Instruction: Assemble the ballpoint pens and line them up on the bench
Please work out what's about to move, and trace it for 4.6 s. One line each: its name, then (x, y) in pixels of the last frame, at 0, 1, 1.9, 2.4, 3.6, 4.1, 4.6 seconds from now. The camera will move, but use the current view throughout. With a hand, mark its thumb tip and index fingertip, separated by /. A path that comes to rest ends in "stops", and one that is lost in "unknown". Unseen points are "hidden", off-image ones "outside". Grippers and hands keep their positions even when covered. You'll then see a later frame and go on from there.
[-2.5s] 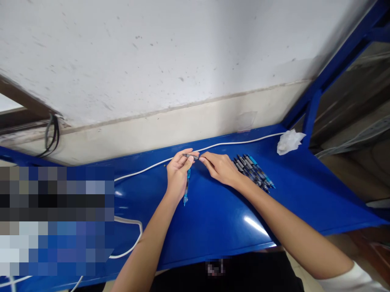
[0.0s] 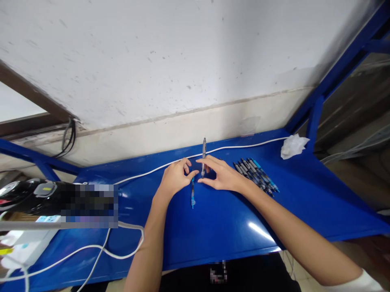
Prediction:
light blue ballpoint pen: (193, 193) (181, 197) (180, 197) (183, 196) hidden hidden hidden
black and grey ballpoint pen: (204, 157) (194, 188) stops
black and grey ballpoint pen: hidden (223, 164) (213, 160) (211, 159) (205, 163) stops
left hand: (195, 172)/(192, 167) (194, 172)/(194, 167) (191, 167)/(187, 167) (189, 174)/(190, 167) (204, 161)/(202, 161) (203, 161)/(201, 158) (202, 161)/(200, 159)
right hand: (200, 181)/(195, 164) (223, 167)/(225, 162) (210, 163)/(209, 157) (210, 163)/(208, 158) (204, 167)/(199, 166) (204, 166)/(204, 166) (202, 167)/(205, 163)

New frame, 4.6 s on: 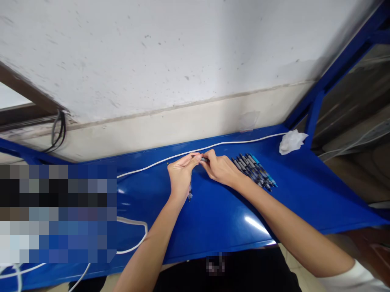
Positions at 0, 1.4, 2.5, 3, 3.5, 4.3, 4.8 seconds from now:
black and grey ballpoint pen: (203, 160) (204, 157) (200, 157) (201, 156) (197, 155) (200, 155) (201, 156)
left hand: (201, 156)/(198, 154) (201, 155)/(198, 153) (197, 153)/(193, 151) (199, 155)/(198, 152) (178, 146)/(177, 146) (186, 148)/(187, 147) (203, 156)/(199, 152)

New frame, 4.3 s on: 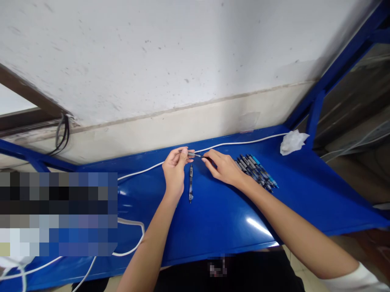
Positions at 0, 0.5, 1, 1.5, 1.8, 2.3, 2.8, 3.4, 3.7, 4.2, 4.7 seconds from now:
black and grey ballpoint pen: (200, 157) (201, 157) (201, 158) (200, 158) (199, 157) (199, 157) (200, 157) (199, 157) (199, 157) (199, 158) (213, 150)
left hand: (187, 149)/(188, 149) (203, 157)/(200, 154) (205, 159)/(201, 155) (204, 158)/(202, 155) (203, 157)/(200, 155) (202, 156)/(200, 154) (201, 157)/(199, 153) (200, 156)/(198, 153) (198, 155)/(198, 153) (197, 154)/(198, 153) (192, 152)/(198, 153)
right hand: (204, 161)/(203, 161) (204, 163)/(205, 161) (204, 162)/(205, 162) (204, 163)/(203, 163) (204, 163)/(203, 163) (203, 163)/(201, 162) (204, 161)/(202, 163) (204, 162)/(202, 162) (204, 162)/(202, 161) (202, 160)/(202, 164) (216, 142)/(219, 147)

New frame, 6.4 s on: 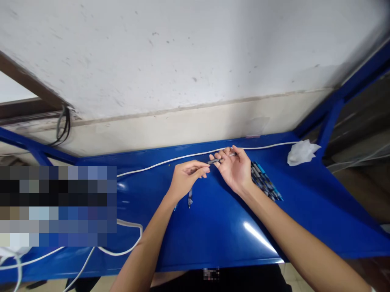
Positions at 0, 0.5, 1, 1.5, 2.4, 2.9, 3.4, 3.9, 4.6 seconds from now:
black and grey ballpoint pen: (221, 159) (201, 172) (195, 189) (187, 195) (189, 201) stops
black and grey ballpoint pen: hidden hidden hidden hidden (241, 171) (202, 156) (205, 163) stops
left hand: (209, 168)/(208, 164) (185, 153)/(189, 153) (177, 150)/(183, 151) (183, 152)/(188, 154) (192, 162)/(196, 158) (197, 161)/(198, 151) (204, 162)/(207, 159) (204, 161)/(202, 160) (200, 161)/(197, 152)
right hand: (234, 144)/(231, 157) (203, 171)/(198, 171) (191, 209)/(191, 188) (187, 202)/(188, 196) (243, 179)/(243, 177) (204, 161)/(204, 158) (207, 169)/(204, 161) (205, 170)/(206, 170) (204, 168)/(205, 167)

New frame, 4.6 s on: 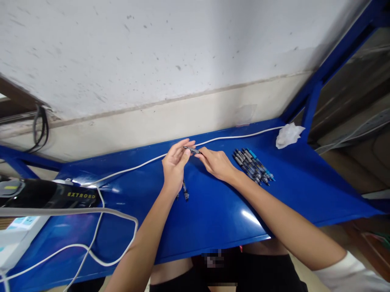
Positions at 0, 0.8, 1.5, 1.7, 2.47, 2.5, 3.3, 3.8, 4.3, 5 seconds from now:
left hand: (191, 150)/(189, 142) (189, 148)/(187, 149) (192, 148)/(190, 153) (191, 148)/(189, 154) (173, 142)/(175, 146) (173, 142)/(175, 146) (185, 146)/(184, 147) (194, 149)/(193, 148) stops

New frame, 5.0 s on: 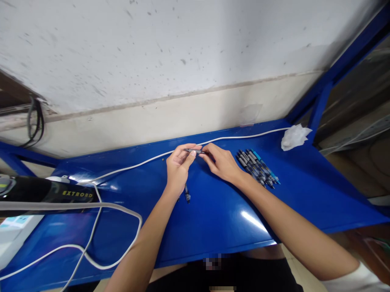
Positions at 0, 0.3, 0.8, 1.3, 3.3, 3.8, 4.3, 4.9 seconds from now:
black and grey ballpoint pen: (199, 152) (199, 151) (199, 151) (198, 152) (232, 150) (231, 150) (216, 143) (187, 183)
right hand: (201, 156)/(199, 153) (201, 156)/(199, 154) (200, 157)/(199, 153) (201, 156)/(197, 156) (241, 130)/(241, 147) (242, 131)/(242, 147) (225, 130)/(214, 142) (183, 201)/(181, 180)

